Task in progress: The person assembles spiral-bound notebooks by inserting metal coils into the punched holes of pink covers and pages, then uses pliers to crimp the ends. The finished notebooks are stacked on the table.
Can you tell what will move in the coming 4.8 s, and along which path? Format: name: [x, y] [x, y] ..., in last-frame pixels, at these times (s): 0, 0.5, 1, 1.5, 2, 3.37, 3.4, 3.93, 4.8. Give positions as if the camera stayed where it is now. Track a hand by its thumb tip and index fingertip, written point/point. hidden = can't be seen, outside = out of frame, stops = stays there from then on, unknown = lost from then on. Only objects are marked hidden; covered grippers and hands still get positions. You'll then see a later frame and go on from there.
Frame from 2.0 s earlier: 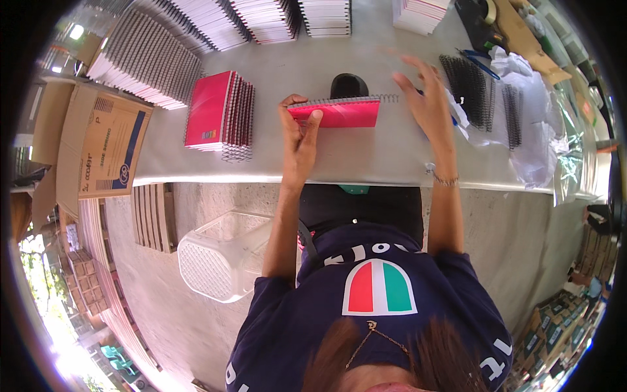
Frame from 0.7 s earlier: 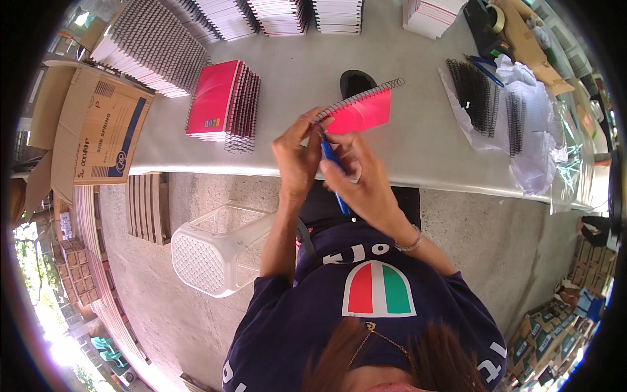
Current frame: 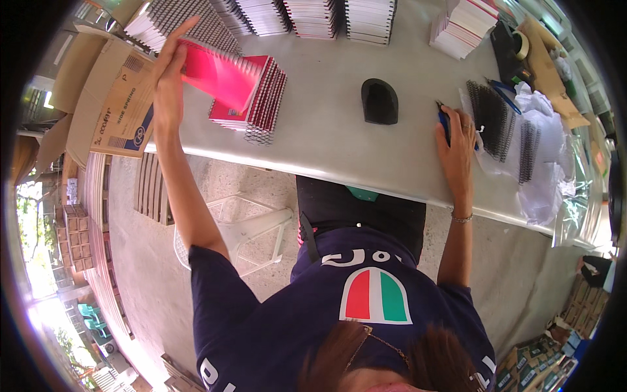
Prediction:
pink spiral notebook: [219, 75] [239, 90] [240, 94] [242, 95] [252, 78] stops
left hand: [185, 47]/[200, 25] [260, 48]/[276, 51] [265, 49]/[279, 55] [263, 48]/[279, 48] [192, 116]/[205, 100] [320, 127]/[312, 99] [338, 126]/[330, 94] [376, 77]/[389, 62] [381, 30]/outside
right hand: [440, 126]/[446, 108] [440, 126]/[446, 108] [440, 126]/[447, 109] [439, 125]/[446, 108] [295, 137]/[291, 107] [489, 34]/[495, 24] [494, 31]/[499, 21] outside [459, 16]/[473, 10]

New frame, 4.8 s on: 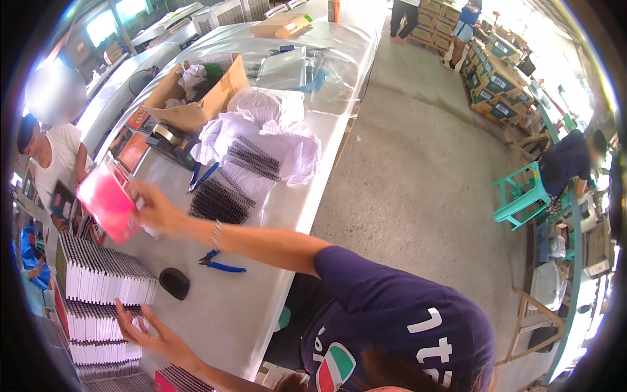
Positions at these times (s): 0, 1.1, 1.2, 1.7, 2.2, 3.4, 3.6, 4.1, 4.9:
pink spiral notebook: [109, 201] [209, 320] [210, 321] [213, 326] [210, 325] stops
black spiral coil: hidden hidden hidden hidden hidden [248, 175] [237, 197] [208, 280] [230, 269]
left hand: [140, 310]/[117, 303] [201, 331]/[193, 323] [202, 332]/[194, 324] [214, 324]/[202, 323] [215, 310]/[204, 325] [211, 308]/[202, 313] stops
right hand: [130, 219]/[125, 203] [253, 199]/[253, 184] [254, 200]/[254, 184] [266, 181]/[264, 165] [265, 176]/[266, 160] [247, 174]/[249, 171] [223, 202]/[225, 198] [214, 285]/[210, 278] [220, 301]/[214, 299]

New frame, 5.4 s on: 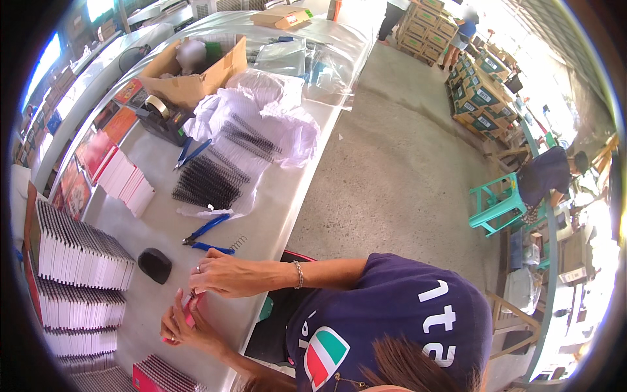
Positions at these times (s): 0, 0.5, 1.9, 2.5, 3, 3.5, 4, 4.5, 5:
pink spiral notebook: [190, 312] [189, 313] [182, 330] [180, 337] [181, 338] [185, 338] [192, 338] [197, 330] [206, 326]
black spiral coil: [223, 259] [209, 260] [214, 291] [213, 300] [215, 300] [219, 310] [228, 322] [211, 326] [215, 329]
black rounded rubber tool: [154, 266] [154, 266] [160, 288] [195, 313] [193, 318] [200, 321] [201, 327] [197, 305] [192, 340]
left hand: [191, 299]/[178, 294] [191, 299]/[176, 288] [183, 324]/[163, 329] [189, 330]/[166, 337] [192, 329]/[166, 335] [198, 331]/[173, 337] [202, 334]/[170, 334] [205, 334]/[160, 329] [206, 335]/[163, 329]
right hand: [205, 293]/[199, 292] [199, 288]/[190, 285] [179, 300]/[169, 287] [209, 314]/[205, 308] [202, 317]/[199, 310] [211, 322]/[209, 315] [205, 310]/[207, 312] [206, 326]/[200, 305] [207, 342]/[201, 323]

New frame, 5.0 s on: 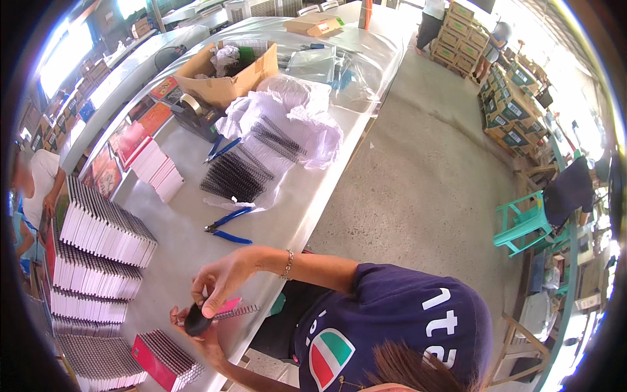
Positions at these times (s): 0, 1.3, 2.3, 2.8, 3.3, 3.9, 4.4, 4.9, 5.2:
pink spiral notebook: [216, 311] [204, 297] [183, 314] [186, 291] [191, 250] [193, 281] [198, 310] [202, 290] [212, 287]
black spiral coil: [223, 316] [210, 277] [195, 279] [207, 264] [197, 234] [189, 263] [195, 288] [202, 276] [212, 274]
black rounded rubber tool: [198, 318] [194, 267] stops
left hand: [214, 319]/[174, 307] [188, 324]/[182, 314] [172, 324]/[172, 315] [177, 286]/[175, 281] [175, 251]/[163, 245] [181, 285]/[168, 280] [186, 318]/[175, 312] [194, 312]/[188, 308] [203, 315]/[195, 314]
right hand: [212, 322]/[211, 306] [193, 327]/[186, 316] [174, 320]/[167, 312] [179, 294]/[174, 286] [182, 240]/[168, 230] [180, 275]/[162, 268] [187, 308]/[168, 297] [190, 304]/[166, 287] [235, 237]/[223, 212]

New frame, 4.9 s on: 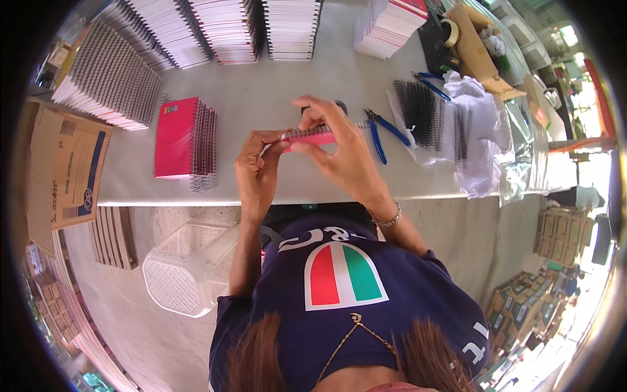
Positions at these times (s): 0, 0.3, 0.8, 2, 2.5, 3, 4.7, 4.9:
blue-handled pliers: [382, 131] [379, 128] [320, 163] [370, 136] [376, 131] [377, 130] [384, 132] [384, 132]
pink spiral notebook: [312, 139] [308, 140] [309, 141] [252, 130] [170, 139] stops
black spiral coil: [321, 129] [317, 131] [318, 131] [250, 112] [193, 139] stops
pink spiral notebook: [411, 5] [411, 5] [411, 5] [411, 5] [411, 5] [411, 5] outside [412, 15]
left hand: [281, 144]/[284, 136] [277, 151]/[272, 142] [287, 146]/[282, 137] [218, 149]/[210, 137] [145, 158]/[143, 158] [158, 151]/[136, 149] [294, 140]/[280, 95] [323, 117]/[294, 69]
right hand: [305, 143]/[305, 107] [371, 138]/[389, 116] [320, 176]/[328, 140] [363, 145]/[366, 124] [373, 138]/[377, 118] [374, 138]/[378, 118] [431, 5]/[432, 6] [411, 53]/[413, 48]

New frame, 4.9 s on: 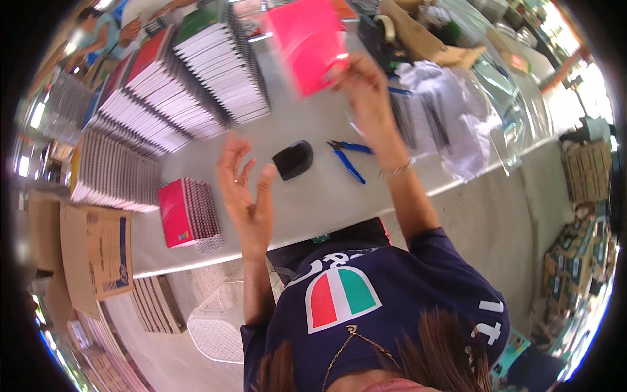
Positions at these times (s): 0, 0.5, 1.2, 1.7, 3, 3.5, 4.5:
black rounded rubber tool: [293, 160] [293, 160] [293, 160] [293, 160] [293, 160] [293, 160] [293, 189]
pink spiral notebook: [308, 44] [279, 190] [282, 200] [279, 200] [276, 193] [275, 199] [263, 200]
black spiral coil: hidden hidden [463, 116] [352, 158] [334, 173] [331, 184] [321, 203]
left hand: [273, 166]/[239, 136] [271, 196]/[273, 183] [309, 192]/[285, 192] [310, 190]/[292, 188] [293, 190]/[282, 179] [293, 197]/[257, 188] [291, 202]/[245, 182]
right hand: [337, 73]/[338, 67] [436, 136]/[446, 130] [468, 128]/[470, 122] [348, 165]/[341, 148] [309, 182]/[310, 175] [308, 186]/[306, 169] [312, 187]/[310, 189]

